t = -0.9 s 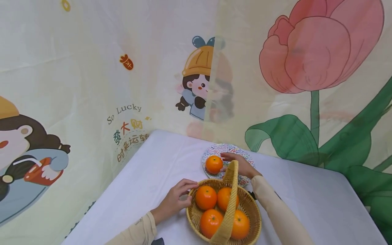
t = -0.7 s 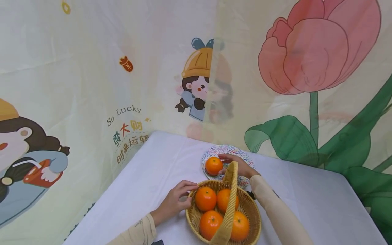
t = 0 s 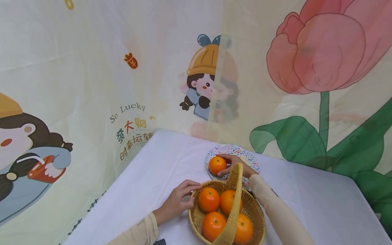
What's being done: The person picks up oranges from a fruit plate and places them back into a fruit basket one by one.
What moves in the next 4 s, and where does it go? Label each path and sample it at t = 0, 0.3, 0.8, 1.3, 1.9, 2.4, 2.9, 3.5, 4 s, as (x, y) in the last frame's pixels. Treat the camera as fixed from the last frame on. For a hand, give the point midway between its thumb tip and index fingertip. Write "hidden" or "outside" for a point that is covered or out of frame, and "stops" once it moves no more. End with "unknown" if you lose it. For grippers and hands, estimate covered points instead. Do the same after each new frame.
orange: (217, 165) (219, 165) (232, 162) (253, 168) (252, 185) (244, 195) (232, 201) (230, 201) (225, 203)
right hand: (217, 164) (217, 164) (231, 161) (251, 168) (251, 185) (242, 194) (231, 202) (229, 200) (225, 202)

